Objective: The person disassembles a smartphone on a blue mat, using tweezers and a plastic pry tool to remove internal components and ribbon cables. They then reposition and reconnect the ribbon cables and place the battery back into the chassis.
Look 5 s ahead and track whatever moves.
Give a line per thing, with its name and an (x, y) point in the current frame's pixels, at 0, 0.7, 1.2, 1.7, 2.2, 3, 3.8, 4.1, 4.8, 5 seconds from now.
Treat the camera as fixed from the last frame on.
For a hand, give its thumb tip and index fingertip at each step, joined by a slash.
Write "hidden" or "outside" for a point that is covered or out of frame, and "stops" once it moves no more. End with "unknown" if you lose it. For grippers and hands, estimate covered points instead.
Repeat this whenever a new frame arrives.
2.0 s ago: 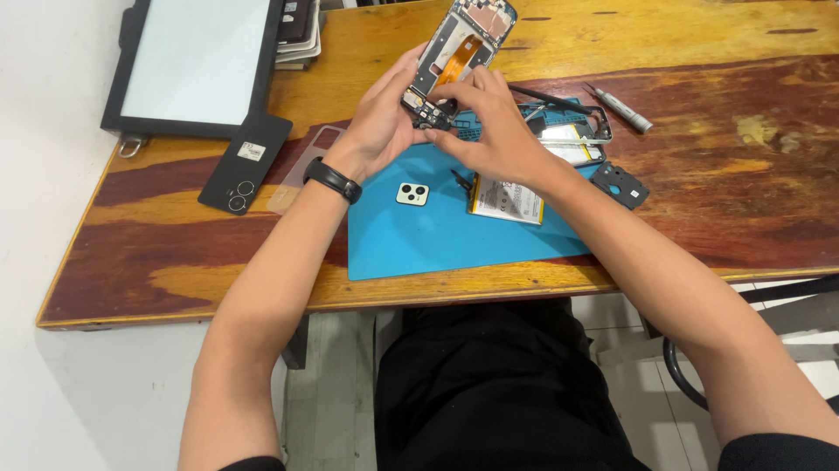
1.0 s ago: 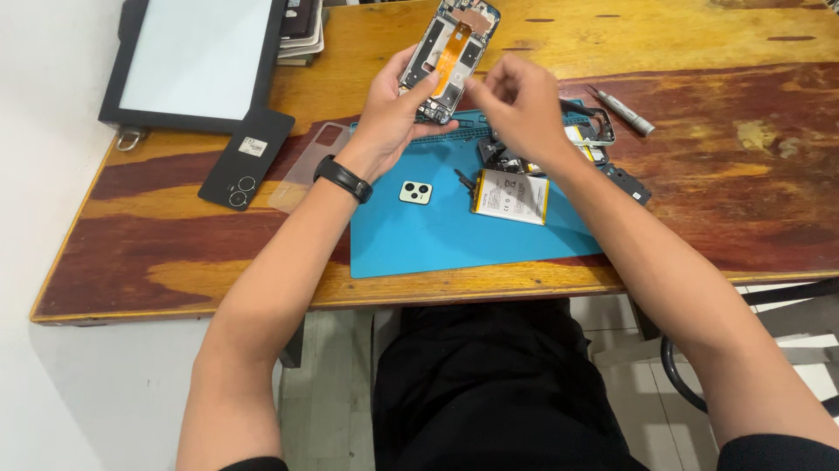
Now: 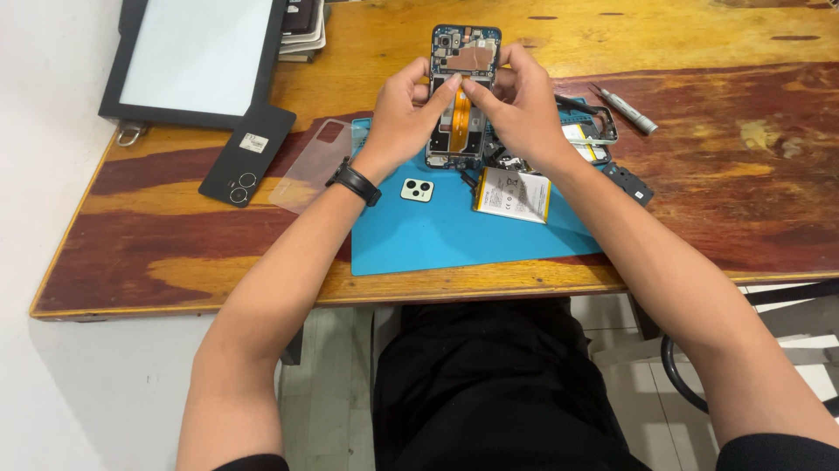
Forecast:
left hand: (455, 81)/(457, 80) (458, 88)/(457, 76) (461, 100)/(459, 73) (460, 99)/(460, 70) (465, 99)/(462, 68) (460, 87)/(460, 74) stops

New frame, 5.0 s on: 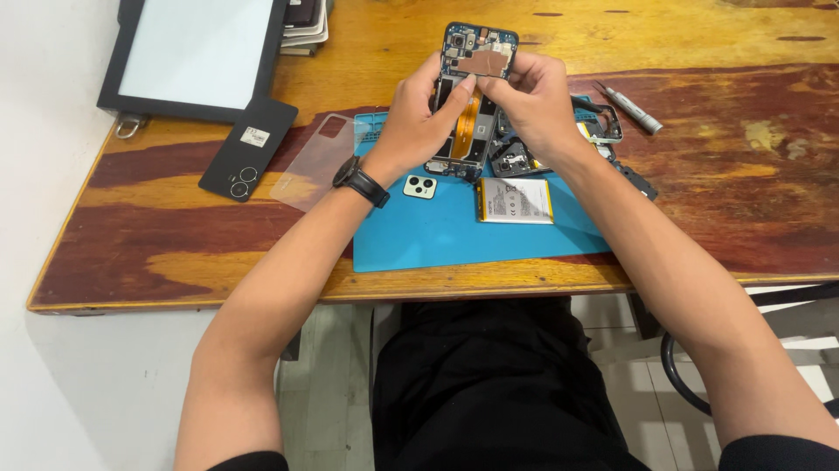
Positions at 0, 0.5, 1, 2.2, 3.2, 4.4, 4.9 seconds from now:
opened smartphone chassis with orange ribbon cable: (471, 102) (470, 104) (472, 105) (476, 113) (447, 80) (471, 51) (472, 60)
left hand: (471, 83)/(474, 66) (472, 83)/(473, 69) (477, 95)/(474, 66) (481, 103)/(479, 74) (449, 63)/(442, 44) (452, 70)/(452, 60) (458, 76)/(461, 69)
right hand: (483, 79)/(474, 69) (482, 79)/(474, 73) (487, 73)/(481, 78) (479, 83)/(475, 81) (457, 119)/(453, 110) (485, 70)/(471, 91) (487, 67)/(474, 87)

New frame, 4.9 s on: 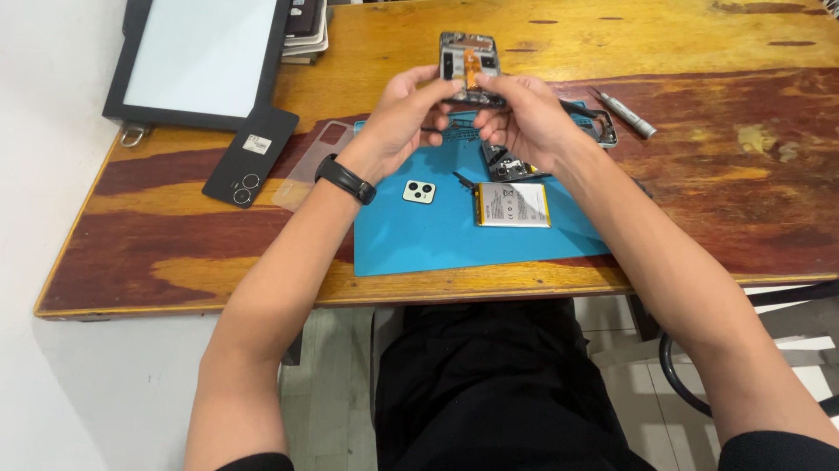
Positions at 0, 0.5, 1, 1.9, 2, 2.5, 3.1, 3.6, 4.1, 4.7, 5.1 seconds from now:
opened smartphone chassis with orange ribbon cable: (469, 69) (470, 62) (472, 63) (452, 79) (452, 78) (411, 96) (393, 102) stops
left hand: (456, 85)/(458, 78) (457, 85)/(456, 86) (463, 93)/(459, 100) (452, 80)/(459, 83) (452, 78)/(459, 79) (400, 32)/(438, 36) (356, 32)/(423, 53) (359, 33)/(415, 58) (362, 32)/(439, 53) (353, 35)/(427, 53) (352, 36)/(421, 52)
right hand: (484, 76)/(472, 95) (475, 92)/(464, 99) (469, 106)/(461, 104) (454, 130)/(453, 118) (454, 129)/(453, 115) (436, 167)/(446, 169) (500, 96)/(517, 101) (520, 145)/(513, 136) (495, 100)/(502, 93) (453, 141)/(442, 128) (453, 146)/(447, 139)

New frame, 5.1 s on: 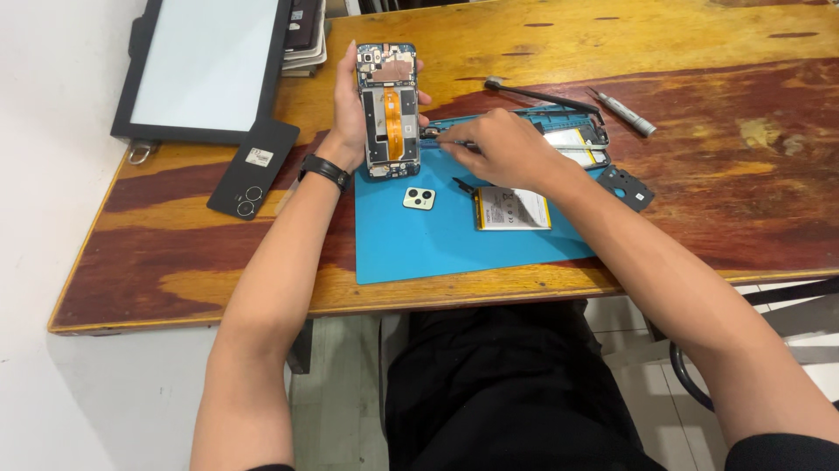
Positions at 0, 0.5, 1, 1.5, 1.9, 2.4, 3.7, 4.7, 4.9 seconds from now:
opened smartphone chassis with orange ribbon cable: (389, 111) (397, 110) (395, 110) (396, 109) (396, 111) (403, 107) (400, 108) (416, 124) (416, 123)
blue-handled tweezers: (446, 144) (444, 151) (435, 151) (432, 155) (433, 155) (435, 151) (452, 148) (463, 101) (459, 106)
left hand: (347, 46)/(417, 59) (360, 45)/(429, 68) (359, 44)/(421, 77) (362, 45)/(416, 78) (358, 45)/(413, 80) (433, 63)/(402, 79) (392, 58)/(424, 68) (436, 140)/(447, 77) (435, 138)/(447, 79)
right hand: (451, 150)/(445, 143) (461, 155)/(455, 150) (454, 152)/(449, 149) (443, 159)/(456, 162) (440, 160)/(459, 160) (444, 150)/(461, 167) (449, 162)/(463, 150) (448, 122)/(453, 114) (447, 126)/(450, 116)

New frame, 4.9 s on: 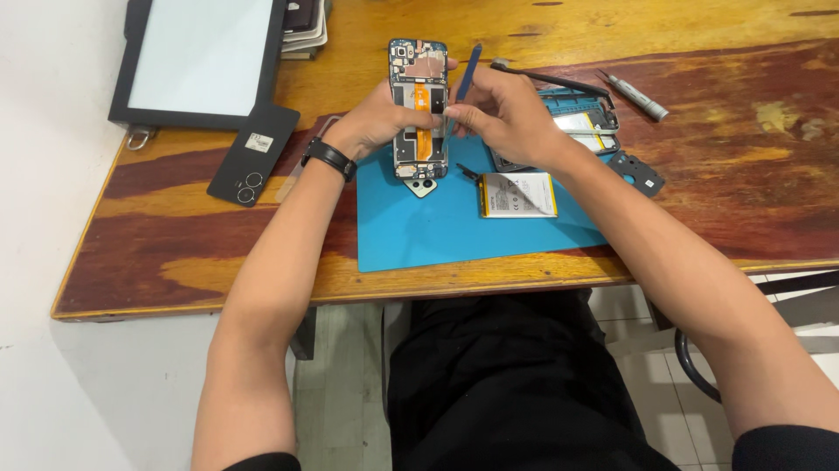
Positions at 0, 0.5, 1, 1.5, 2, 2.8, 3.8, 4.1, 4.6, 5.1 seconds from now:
left hand: (438, 125)/(451, 64) (441, 126)/(455, 65) (441, 125)/(455, 64) (443, 125)/(456, 66) (441, 125)/(459, 66) (438, 124)/(456, 68) (440, 124)/(449, 99) (436, 130)/(449, 85) (435, 128)/(450, 83) (436, 127)/(451, 95)
right hand: (451, 112)/(454, 102) (455, 106)/(458, 100) (454, 107)/(456, 100) (454, 102)/(456, 92) (454, 102)/(447, 73) (447, 113)/(439, 84) (449, 111)/(439, 78) (450, 102)/(445, 83) (449, 100)/(443, 78) (445, 111)/(436, 85)

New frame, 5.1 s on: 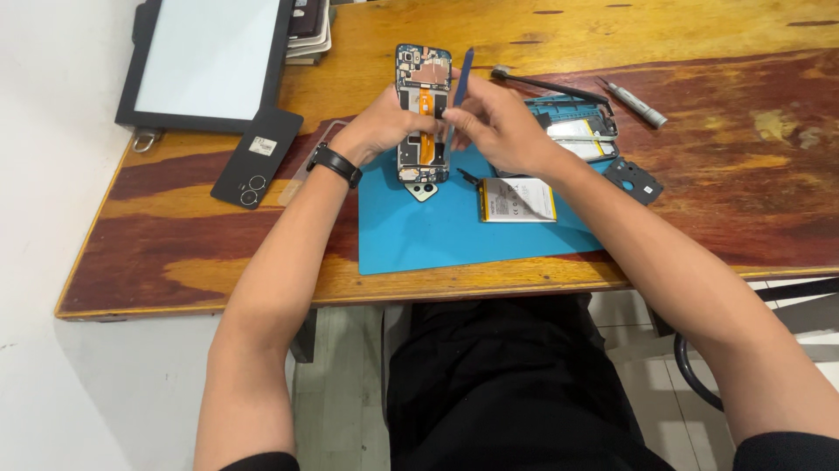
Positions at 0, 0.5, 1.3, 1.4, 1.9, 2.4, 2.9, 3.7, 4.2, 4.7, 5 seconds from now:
right hand: (447, 115)/(440, 90) (453, 111)/(443, 79) (453, 107)/(446, 83) (446, 119)/(442, 109) (446, 118)/(441, 106) (453, 111)/(443, 77) (448, 114)/(443, 100) (447, 119)/(442, 106) (450, 115)/(441, 81) (449, 112)/(440, 86) (448, 112)/(441, 94)

